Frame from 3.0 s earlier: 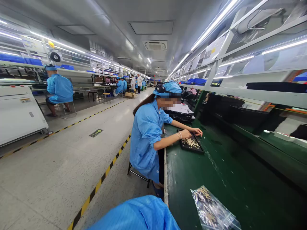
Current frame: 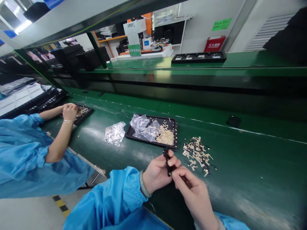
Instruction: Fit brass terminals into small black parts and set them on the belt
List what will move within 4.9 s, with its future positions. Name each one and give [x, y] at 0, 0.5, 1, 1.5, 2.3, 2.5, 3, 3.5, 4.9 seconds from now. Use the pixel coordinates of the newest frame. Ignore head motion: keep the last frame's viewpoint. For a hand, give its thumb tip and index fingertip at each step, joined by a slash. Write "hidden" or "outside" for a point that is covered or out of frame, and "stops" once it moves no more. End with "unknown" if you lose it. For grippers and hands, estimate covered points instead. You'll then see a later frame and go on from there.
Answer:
small black plastic plate: [168, 162] [168, 162] [168, 162] [169, 161] [168, 159] [168, 160] [170, 159] [184, 164] [181, 170]
small brass terminal: [171, 173] [170, 174] [171, 174] [174, 172] [176, 168] [176, 168] [176, 169] hidden hidden
left hand: [172, 164]/[170, 156] [171, 164]/[170, 157] [171, 163]/[170, 157] [170, 156]/[169, 156] [169, 155]/[168, 155] [169, 157]/[167, 157] [172, 156]/[172, 154] [185, 165]/[186, 163] [181, 167]/[180, 170]
right hand: [174, 174]/[174, 181] [174, 174]/[174, 180] [174, 174]/[173, 180] [175, 172]/[175, 178] [181, 172]/[178, 173] [181, 174]/[178, 172] [190, 179]/[181, 170] [190, 170]/[190, 171] [185, 172]/[189, 180]

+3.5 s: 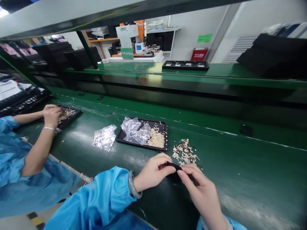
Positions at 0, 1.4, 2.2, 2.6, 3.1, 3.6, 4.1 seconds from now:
small black plastic plate: [174, 167] [170, 172] [168, 170] [184, 133] [208, 120] stops
left hand: [175, 168]/[176, 166] [171, 170]/[170, 173] [167, 167]/[172, 169] [163, 161]/[170, 159] [167, 166]/[171, 166] [184, 167]/[182, 166] [185, 169]/[183, 169]
right hand: [180, 172]/[179, 174] [175, 175]/[179, 182] [178, 170]/[172, 171] [192, 144]/[189, 139] [205, 156]/[200, 154] [204, 155]/[200, 152] [198, 160]/[194, 157]

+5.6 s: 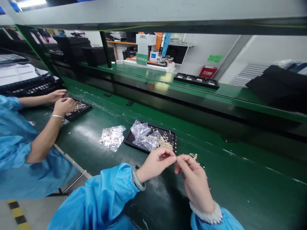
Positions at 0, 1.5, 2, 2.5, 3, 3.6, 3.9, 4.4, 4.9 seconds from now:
small brass terminal: [176, 158] [169, 150] [170, 151] [169, 150] [169, 150] [172, 150] [172, 147] stops
left hand: [177, 158]/[176, 159] [167, 150]/[170, 152] [167, 151]/[170, 152] [166, 150]/[168, 150] [167, 151]/[169, 151] [166, 150]/[169, 150] [163, 145]/[164, 146] [166, 147]/[166, 149] [166, 146]/[166, 149]
right hand: [178, 157]/[176, 161] [172, 153]/[169, 151] [174, 151]/[172, 151] [170, 152]/[168, 152] [171, 152]/[169, 153] [173, 152]/[173, 155] [174, 148]/[173, 150] stops

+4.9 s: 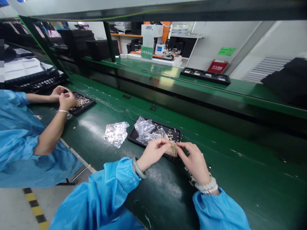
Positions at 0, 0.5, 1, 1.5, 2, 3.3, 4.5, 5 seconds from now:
left hand: [171, 144]/[171, 147] [174, 148]/[175, 149] [172, 150]/[174, 151] [171, 151]/[173, 152] [168, 148]/[171, 148] [169, 147]/[171, 149] [171, 148]/[172, 151] [147, 108]/[147, 111]
right hand: [178, 147]/[176, 148] [175, 150]/[174, 150] [176, 151]/[174, 151] [177, 151]/[175, 153] [182, 148]/[176, 146] [174, 151]/[174, 147] [174, 149]/[173, 150] [196, 179]/[197, 183]

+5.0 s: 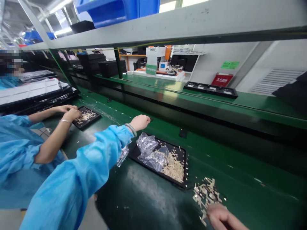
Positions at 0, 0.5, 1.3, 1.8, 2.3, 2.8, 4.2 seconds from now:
small black plastic plate: [151, 119] [151, 117] [197, 208] [186, 202] [187, 203] [188, 201] [185, 199]
small brass terminal: hidden hidden outside [190, 221] [190, 221] [190, 218] [193, 217]
left hand: [150, 124]/[151, 126] [150, 116]/[151, 115] [196, 189]/[195, 193] [192, 192]/[190, 190] [192, 191]/[191, 192] [192, 187]/[191, 193] [182, 187]/[184, 188]

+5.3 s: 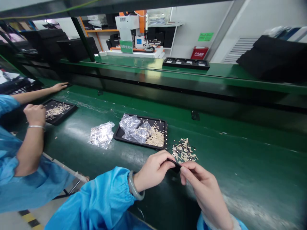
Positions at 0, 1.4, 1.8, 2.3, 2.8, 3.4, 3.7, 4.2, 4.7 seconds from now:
small black plastic plate: [176, 165] [172, 168] [173, 169] [174, 153] [170, 105] [170, 105] [170, 105] [169, 105] [171, 107]
left hand: [173, 163]/[176, 165] [170, 165]/[173, 169] [169, 165]/[172, 169] [170, 166]/[181, 162] [173, 166]/[178, 163] [165, 157]/[166, 159] [175, 166]/[173, 166] [175, 174]/[173, 173] [172, 165]/[172, 165]
right hand: [181, 167]/[179, 168] [174, 173]/[176, 176] [175, 171]/[177, 176] [181, 162]/[178, 153] [175, 107]/[175, 108] [199, 155]/[197, 153] [186, 128]/[185, 127] [170, 106]/[173, 105] [191, 109]/[191, 112]

